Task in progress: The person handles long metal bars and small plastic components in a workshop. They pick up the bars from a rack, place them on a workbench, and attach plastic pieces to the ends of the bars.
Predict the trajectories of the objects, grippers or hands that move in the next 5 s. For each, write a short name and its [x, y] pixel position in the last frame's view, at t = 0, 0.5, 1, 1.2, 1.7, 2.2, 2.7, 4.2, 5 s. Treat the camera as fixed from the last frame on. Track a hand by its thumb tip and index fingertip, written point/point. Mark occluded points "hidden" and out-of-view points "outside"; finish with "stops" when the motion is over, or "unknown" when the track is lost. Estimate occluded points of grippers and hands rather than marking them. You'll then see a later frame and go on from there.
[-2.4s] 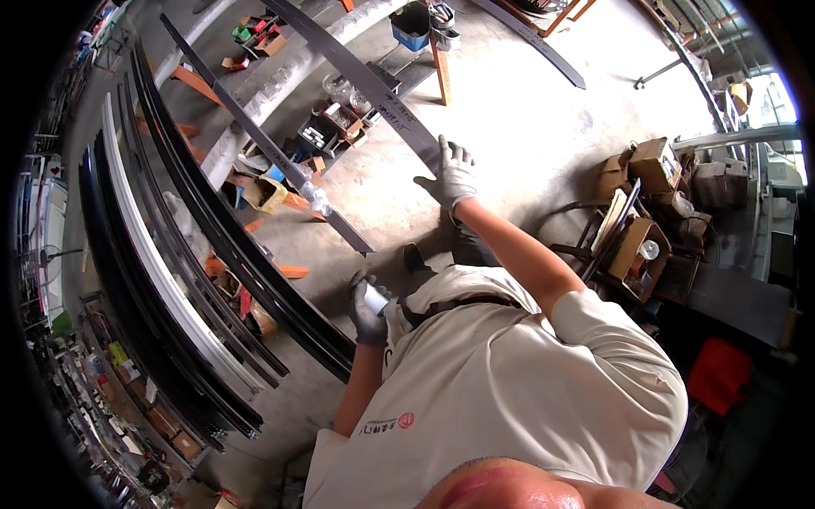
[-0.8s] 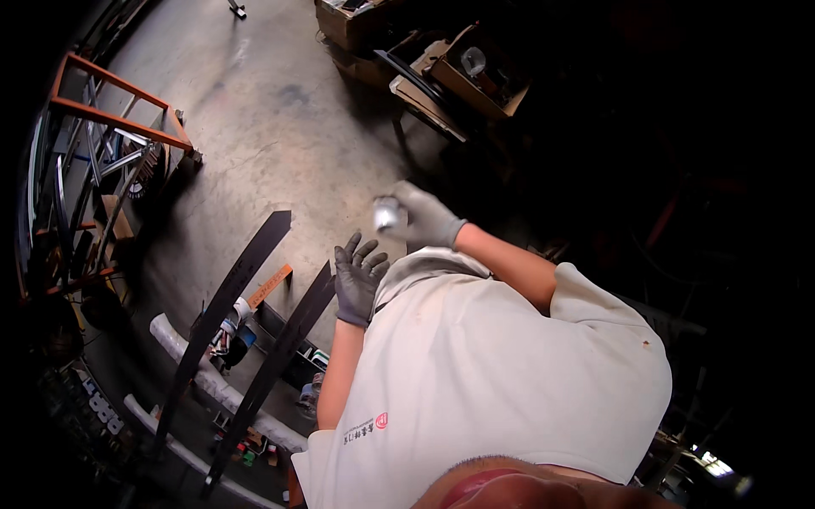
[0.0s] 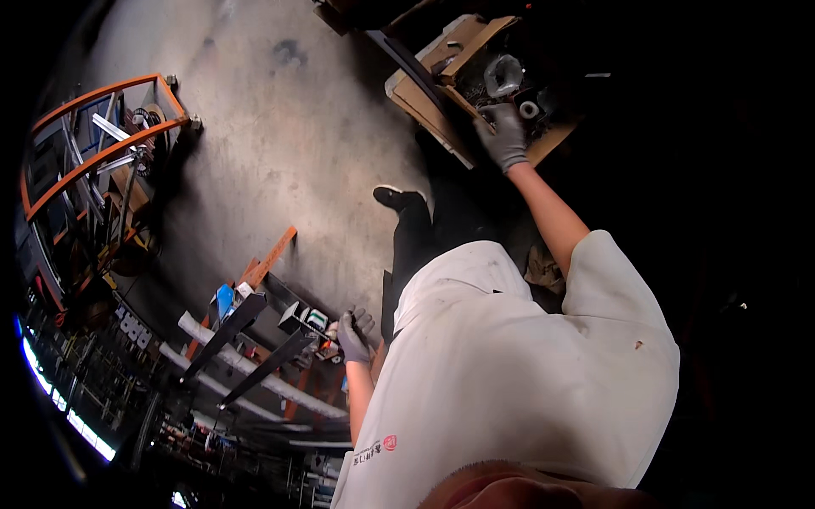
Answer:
short dark metal bar: [418, 76] [431, 87] [416, 88] [378, 112] [317, 299] [295, 358] [280, 357] [278, 335] [283, 336]
left hand: [346, 314]/[354, 307] [398, 359]/[403, 358] [409, 349]/[413, 343] [410, 335]/[406, 331] [362, 376]/[335, 382] [315, 410]/[299, 411] [283, 402]/[272, 397] [270, 360]/[263, 355] [271, 359]/[269, 356]
right hand: [477, 124]/[485, 111] [446, 128]/[458, 123] [438, 132]/[449, 118] [407, 155]/[415, 140] [301, 373]/[306, 369] [263, 350]/[273, 350] [267, 298]/[263, 284] [308, 330]/[298, 319] [313, 331]/[304, 322]

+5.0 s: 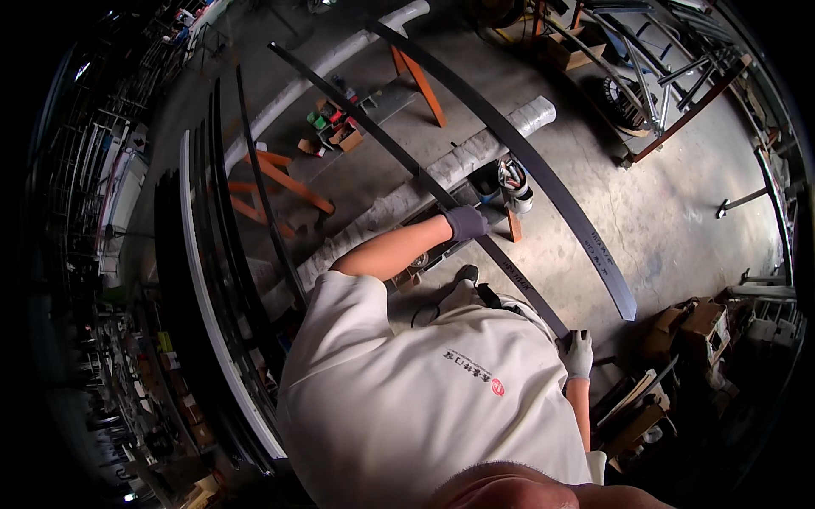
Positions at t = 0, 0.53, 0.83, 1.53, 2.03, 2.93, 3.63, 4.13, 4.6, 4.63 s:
short dark metal bar: [502, 261] [512, 270] [521, 284] [521, 285] [580, 335] [637, 444] [651, 461] [638, 474] stops
left hand: [474, 232]/[479, 229] [480, 234]/[482, 232] [461, 232]/[478, 225] [459, 226]/[470, 217] [516, 196]/[533, 181] [647, 448]/[646, 441] [659, 457]/[662, 451] [648, 471]/[645, 467] stops
right hand: [559, 342]/[573, 335] [559, 345]/[573, 338] [558, 335]/[564, 330] [558, 330]/[561, 328] [592, 381]/[596, 379] [563, 451]/[571, 447] [620, 467]/[617, 467] [631, 446]/[629, 443] stops

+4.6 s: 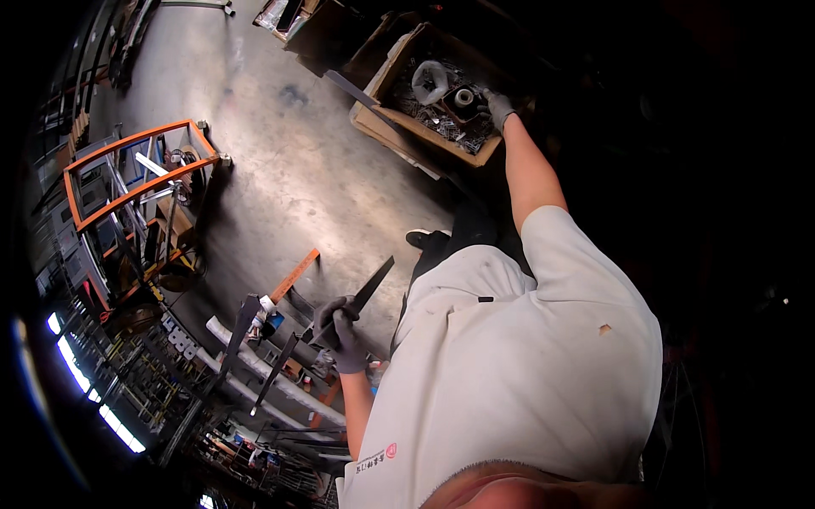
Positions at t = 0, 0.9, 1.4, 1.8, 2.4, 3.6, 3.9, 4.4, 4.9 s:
short dark metal bar: [355, 303] [311, 319] [282, 347] [282, 356] [281, 371] [296, 352] [300, 344] [283, 364] [295, 347]
small clear plastic bag: hidden [326, 237] [301, 338] [284, 331] [269, 347] [297, 348] [292, 334] [296, 351] [313, 327]
left hand: [337, 310]/[341, 300] [325, 299]/[323, 296] [294, 340]/[297, 329] [292, 346]/[288, 338] [290, 362]/[289, 358] [307, 351]/[305, 349] [312, 343]/[308, 342] [316, 357]/[299, 360] [322, 335]/[313, 334]
right hand: [482, 88]/[481, 91] [362, 257]/[345, 263] [331, 351]/[318, 360] [313, 350]/[308, 346] [303, 363]/[290, 368] [301, 351]/[294, 346] [301, 341]/[298, 337] [305, 358]/[309, 348] [314, 327]/[313, 320]

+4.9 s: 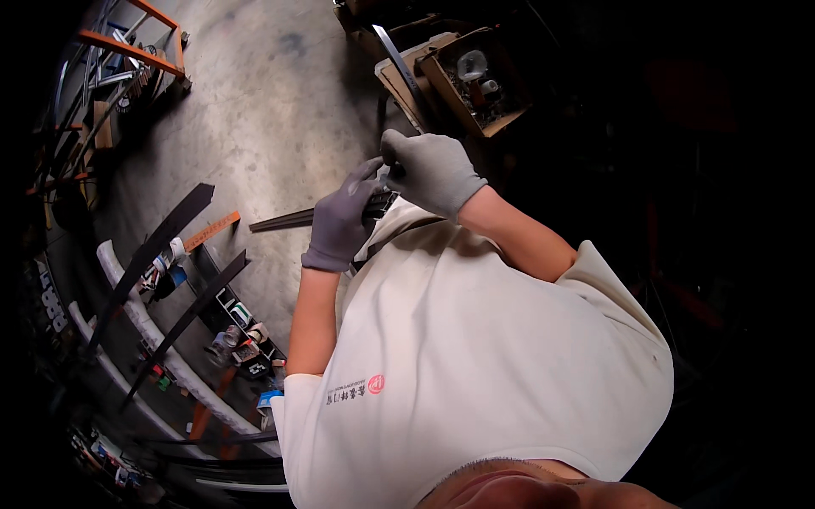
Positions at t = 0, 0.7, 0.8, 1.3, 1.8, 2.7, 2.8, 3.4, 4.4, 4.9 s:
short dark metal bar: [318, 216] [395, 108] [399, 104] [362, 145] [334, 136] [306, 113] [304, 116] [314, 97] [356, 93] [349, 104]
small clear plastic bag: [383, 176] [428, 97] [430, 94] [421, 93] [387, 70] [358, 63] [356, 62] [364, 49] [383, 71] [372, 56]
left hand: [376, 200]/[379, 185] [415, 111]/[415, 94] [417, 109]/[419, 91] [421, 122]/[418, 102] [388, 100]/[388, 79] [356, 91]/[355, 70] [354, 91]/[353, 71] [366, 77]/[361, 58] [385, 84]/[382, 65] [371, 87]/[348, 69]
right hand: [392, 172]/[400, 158] [462, 93]/[462, 95] [457, 96]/[458, 95] [445, 92]/[444, 92] [459, 79]/[461, 77] [396, 41]/[395, 32] [401, 37]/[400, 30] [437, 57]/[438, 56] [399, 53]/[390, 78] [391, 22]/[387, 39]

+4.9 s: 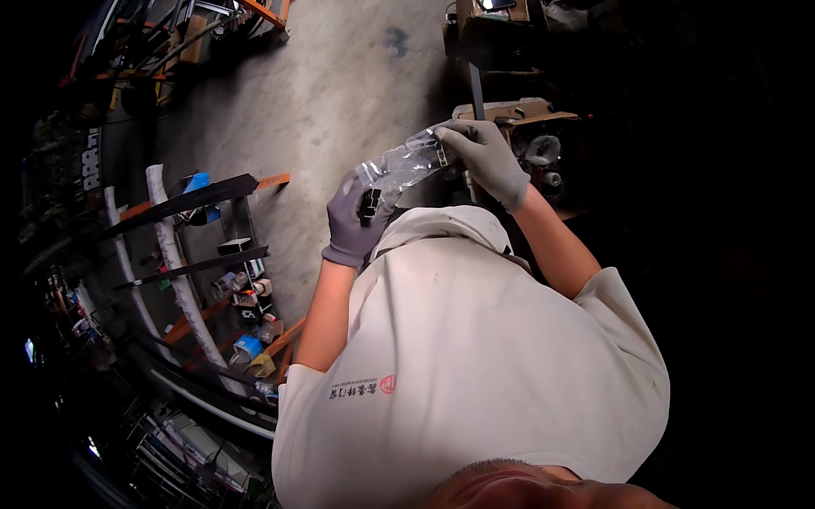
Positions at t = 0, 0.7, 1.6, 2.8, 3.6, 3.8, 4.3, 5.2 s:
short dark metal bar: [369, 205] [328, 205] [305, 192] [383, 205] [375, 189] [369, 187] [364, 186] [388, 193]
small clear plastic bag: [407, 162] [349, 149] [332, 149] [417, 184] [424, 158] [424, 155] [425, 140] [420, 164]
left hand: [396, 192]/[381, 166] [355, 193]/[346, 172] [325, 196]/[310, 174] [405, 201]/[408, 188] [417, 185]/[418, 169] [416, 185]/[417, 168] [416, 179]/[415, 159] [408, 182]/[410, 171]
right hand: [438, 131]/[430, 145] [373, 106]/[376, 113] [357, 137]/[357, 138] [527, 192]/[531, 192] [522, 168]/[529, 161] [526, 167]/[533, 166] [452, 159]/[454, 142] [541, 192]/[546, 190]

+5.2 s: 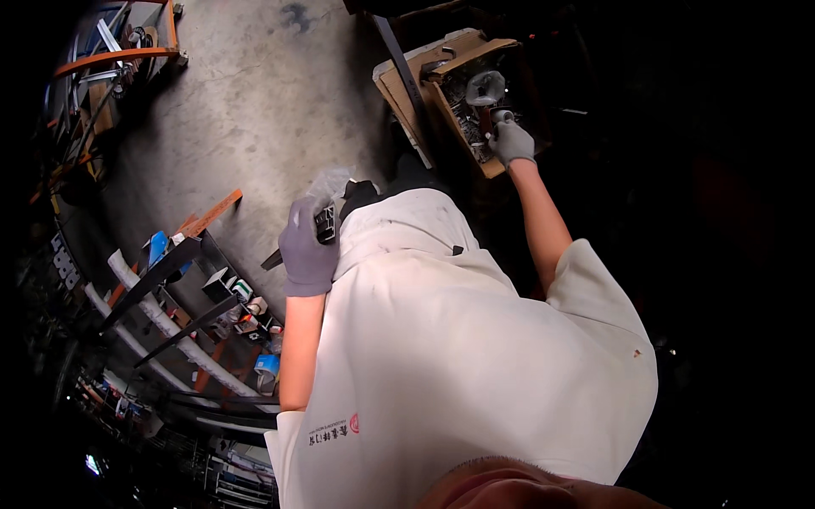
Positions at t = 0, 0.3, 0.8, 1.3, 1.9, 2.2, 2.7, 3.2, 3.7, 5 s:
short dark metal bar: [309, 234] [329, 237] [333, 237] [297, 239] [292, 248] [295, 239] [330, 214] [347, 220] [324, 239] [281, 253]
small clear plastic bag: [331, 185] [353, 184] [350, 186] [347, 180] [339, 187] [346, 178] [353, 162] [364, 177] [375, 176] [319, 192]
left hand: [327, 209]/[322, 200] [346, 220]/[342, 203] [350, 222]/[345, 205] [346, 212]/[343, 194] [340, 212]/[336, 198] [346, 210]/[342, 194] [349, 193]/[344, 178] [358, 205]/[354, 196] [377, 214]/[373, 196] [326, 218]/[319, 205]
right hand: [493, 138]/[498, 133] [455, 114]/[455, 109] [468, 104]/[467, 100] [377, 188]/[374, 185] [352, 207]/[370, 191] [388, 186]/[406, 174] [456, 132]/[464, 130] [499, 127]/[504, 127] [495, 114]/[503, 114] [358, 190]/[348, 175]

